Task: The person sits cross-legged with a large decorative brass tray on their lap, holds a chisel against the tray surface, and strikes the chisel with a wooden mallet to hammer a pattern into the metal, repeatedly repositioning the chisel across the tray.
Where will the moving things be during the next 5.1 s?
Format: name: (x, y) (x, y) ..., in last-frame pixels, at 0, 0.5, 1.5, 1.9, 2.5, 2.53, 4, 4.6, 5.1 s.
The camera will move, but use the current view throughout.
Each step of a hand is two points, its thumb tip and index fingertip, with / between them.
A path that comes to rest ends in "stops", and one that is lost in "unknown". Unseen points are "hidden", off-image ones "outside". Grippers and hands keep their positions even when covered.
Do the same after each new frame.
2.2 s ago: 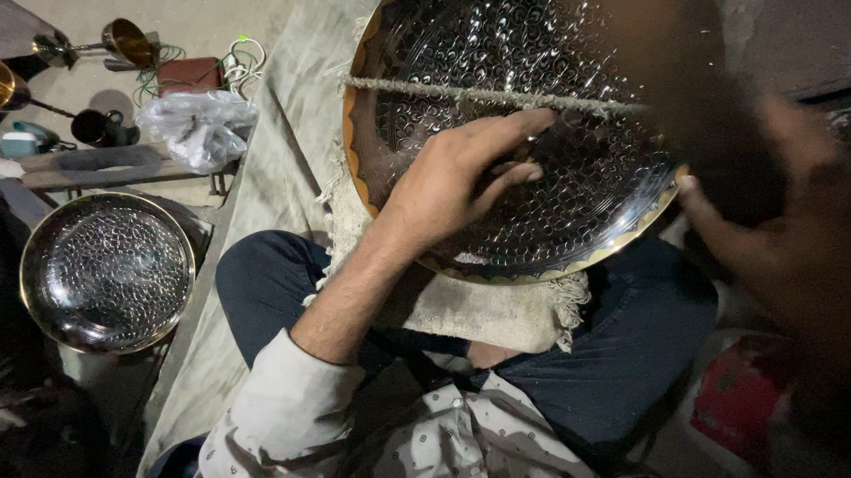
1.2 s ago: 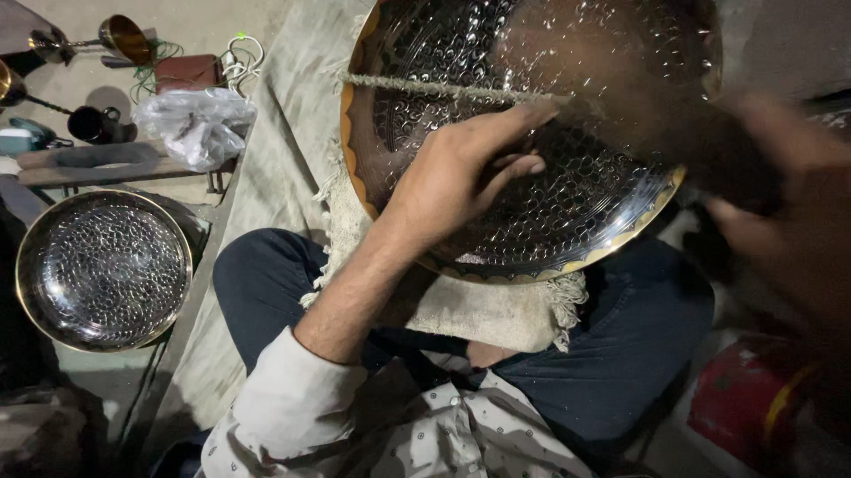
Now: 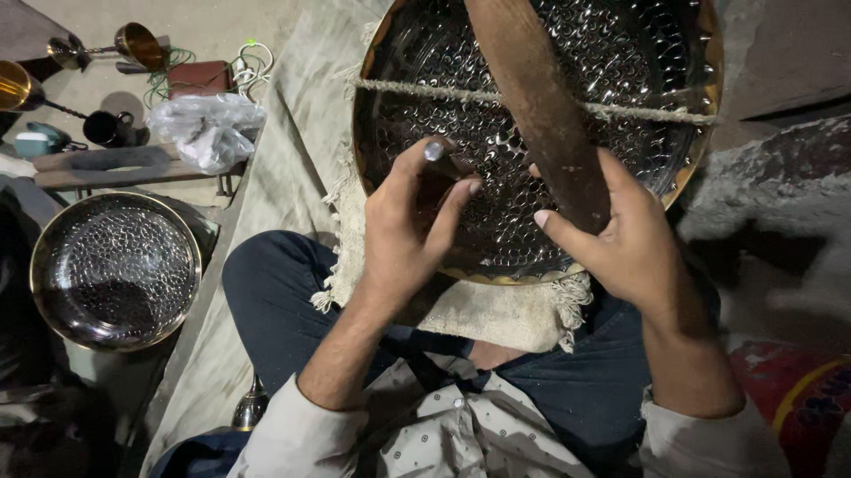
metal chisel: (445, 162) (488, 153) (481, 167) (492, 156) (489, 172) (490, 169) (581, 118) (610, 162) (612, 162)
wooden mallet stick: (539, 113) (624, 107) (583, 115) (588, 98) (605, 133) (605, 125) (812, 208) (793, 268) (722, 183)
left hand: (469, 185)/(436, 138) (512, 176)/(481, 130) (517, 179)/(488, 147) (516, 185)/(485, 138) (524, 178)/(498, 160) (521, 181)/(496, 155) (567, 173)/(582, 106) (579, 189)/(618, 143) (582, 187)/(624, 147)
right hand: (540, 221)/(548, 162) (613, 207)/(638, 149) (711, 144)/(679, 67) (699, 150)/(689, 86) (692, 158)/(695, 107) (692, 159)/(696, 107) (688, 254)/(726, 242) (696, 270)/(749, 247) (690, 261)/(728, 249)

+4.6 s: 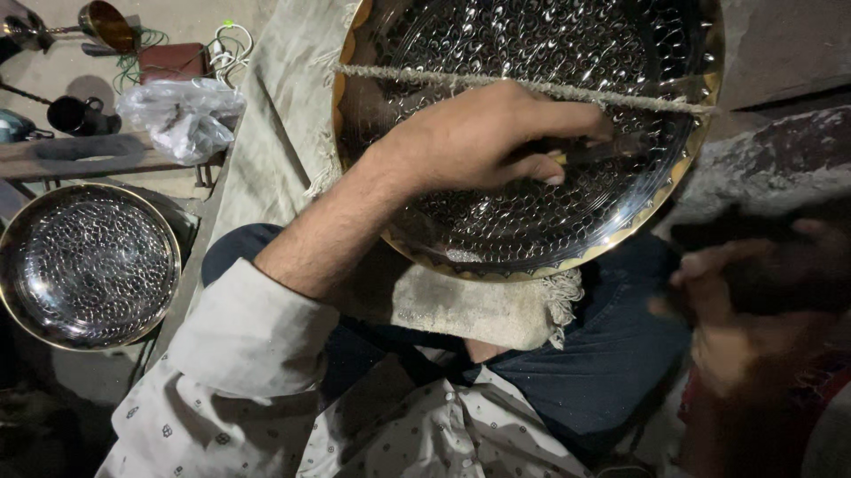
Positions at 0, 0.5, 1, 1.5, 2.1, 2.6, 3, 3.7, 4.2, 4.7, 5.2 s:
metal chisel: (601, 153) (603, 153) (607, 154) (607, 156) (601, 150) (558, 139) (558, 137) (561, 141) (559, 145) (556, 144) (347, 104)
wooden mallet stick: (778, 259) (711, 174) (714, 187) (711, 203) (750, 214) (701, 181) (772, 147) (707, 135) (673, 163) (814, 152) (692, 146)
left hand: (570, 180)/(609, 134) (573, 179)/(615, 138) (572, 176)/(615, 139) (575, 180)/(622, 139) (568, 175)/(608, 131) (541, 174)/(559, 114) (544, 171)/(568, 108) (546, 172)/(571, 111) (546, 176)/(576, 126) (549, 173)/(574, 120) (381, 119)/(360, 74)
right hand: (684, 262)/(736, 239) (678, 252)/(715, 241) (688, 251)/(738, 233) (692, 266)/(739, 249) (686, 260)/(743, 233) (688, 262)/(740, 219) (695, 199)/(734, 165) (684, 212)/(723, 190) (685, 216)/(736, 173) (708, 226)/(764, 184) (650, 220)/(681, 187)

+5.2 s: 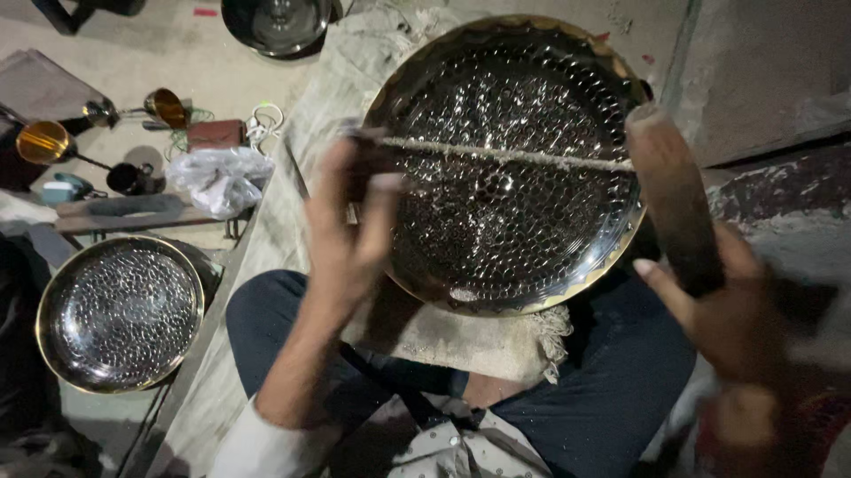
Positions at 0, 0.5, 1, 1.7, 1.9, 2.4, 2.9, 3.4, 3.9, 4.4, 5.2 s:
metal chisel: (362, 166) (358, 144) (374, 111) (467, 164) (470, 175) (473, 174) (472, 173) (476, 178) (480, 176) stops
wooden mallet stick: (674, 199) (719, 124) (759, 103) (660, 154) (617, 152) (679, 87) (680, 98) (553, 134) (549, 136) (571, 136) (586, 124)
left hand: (391, 178)/(373, 141) (369, 148)/(364, 93) (391, 94)/(379, 54) (494, 185)/(464, 143) (485, 193)/(466, 150) (496, 198)/(464, 157) (494, 194)/(465, 160) (489, 193)/(470, 162) (495, 191)/(475, 159) (503, 194)/(474, 150) (511, 191)/(490, 163)
right hand: (644, 268)/(669, 236) (630, 200)/(664, 160) (645, 179)/(685, 152) (646, 239)/(673, 206) (662, 214)/(675, 156) (714, 145)/(693, 71) (719, 154)/(673, 76) (688, 181)/(635, 93) (675, 164)/(611, 79) (702, 179)/(657, 91) (750, 170)/(698, 91)

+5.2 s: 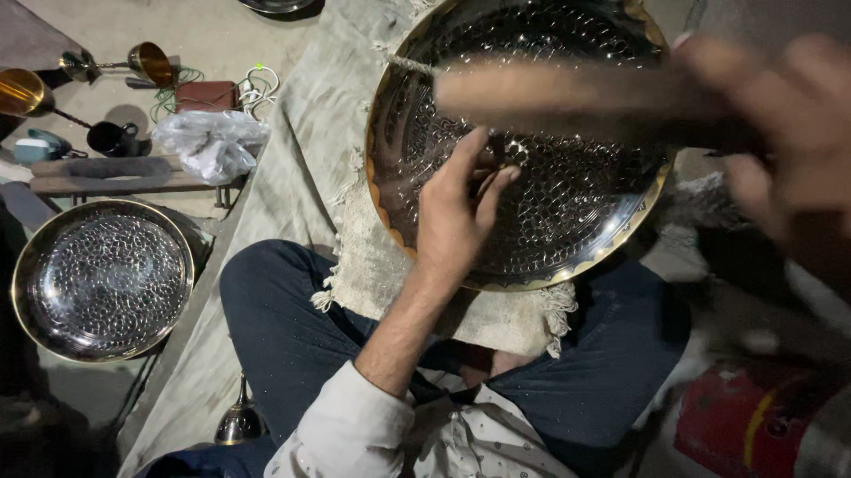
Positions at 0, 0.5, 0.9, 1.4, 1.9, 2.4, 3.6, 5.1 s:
metal chisel: (488, 150) (479, 160) (479, 162) (480, 171) (478, 179) (480, 180) (456, 139) (565, 193)
wooden mallet stick: (592, 104) (605, 122) (730, 75) (547, 125) (564, 135) (554, 134) (692, 155) (728, 231)
left hand: (512, 170)/(493, 140) (500, 177)/(470, 137) (496, 179)/(474, 144) (495, 181)/(476, 154) (491, 185)/(480, 158) (494, 183)/(480, 149) (475, 181)/(456, 119) (540, 212)/(573, 182)
right hand: (751, 157)/(707, 73) (749, 161)/(723, 85) (709, 148)/(671, 72) (696, 152)/(640, 66) (692, 170)/(639, 70) (684, 148)/(639, 74) (613, 240)/(641, 206) (642, 274)/(676, 258)

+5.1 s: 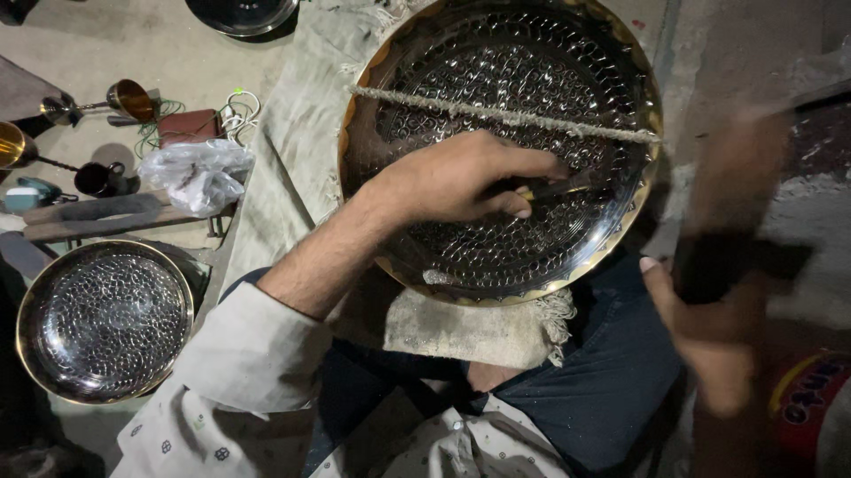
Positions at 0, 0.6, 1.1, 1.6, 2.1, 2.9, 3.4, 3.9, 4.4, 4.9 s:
metal chisel: (558, 190) (562, 189) (576, 194) (576, 205) (551, 196) (564, 194) stops
wooden mallet stick: (729, 212) (655, 223) (709, 240) (734, 263) (679, 269) (663, 216) (632, 204) (749, 223) (736, 255) (670, 256)
left hand: (535, 211)/(566, 178) (535, 212)/(568, 176) (541, 217)/(574, 179) (536, 219)/(579, 192) (531, 224)/(560, 180) (536, 218)/(565, 183) (535, 220)/(570, 181) (537, 220)/(572, 186) (542, 220)/(577, 187) (538, 215)/(566, 189)
right hand: (645, 263)/(679, 244) (656, 272)/(698, 257) (664, 292)/(704, 277) (653, 297)/(683, 286) (628, 327)/(651, 322) (635, 265)/(663, 271) (639, 260)/(667, 254) (639, 270)/(669, 255) (653, 284)/(674, 287) (659, 297)/(691, 277)

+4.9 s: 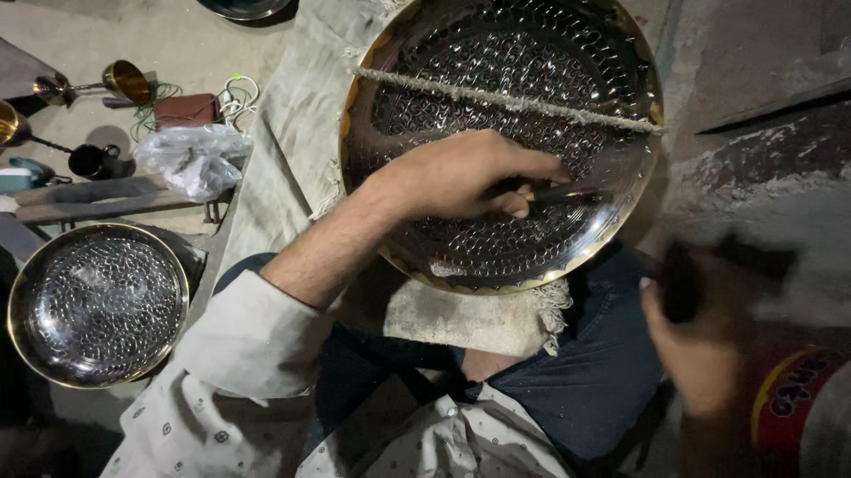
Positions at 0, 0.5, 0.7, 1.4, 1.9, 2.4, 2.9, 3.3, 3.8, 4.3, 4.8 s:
metal chisel: (565, 191) (550, 198) (547, 195) (552, 196) (550, 199) (554, 200) (552, 196) (550, 194) (460, 170) (468, 162) (467, 160)
wooden mallet stick: (665, 252) (646, 249) (749, 268) (673, 232) (631, 233) (741, 251) (695, 252) (656, 235) (647, 195) (606, 120) (562, 113)
left hand: (536, 208)/(564, 182) (523, 222)/(554, 181) (526, 219)/(555, 181) (524, 218)/(559, 184) (526, 220)/(561, 188) (526, 220)/(563, 186) (527, 217)/(560, 183) (524, 214)/(555, 178) (487, 189)/(451, 146) (491, 187)/(461, 143) (489, 183)/(459, 145)
right hand: (653, 293)/(684, 273) (628, 303)/(666, 281) (626, 280)/(650, 288) (630, 269)/(647, 279) (630, 278)/(660, 266) (635, 281)/(663, 284) (639, 287)/(665, 285) (640, 278)/(665, 284) (641, 257)/(680, 203) (717, 152)/(689, 100) (696, 149)/(657, 54)

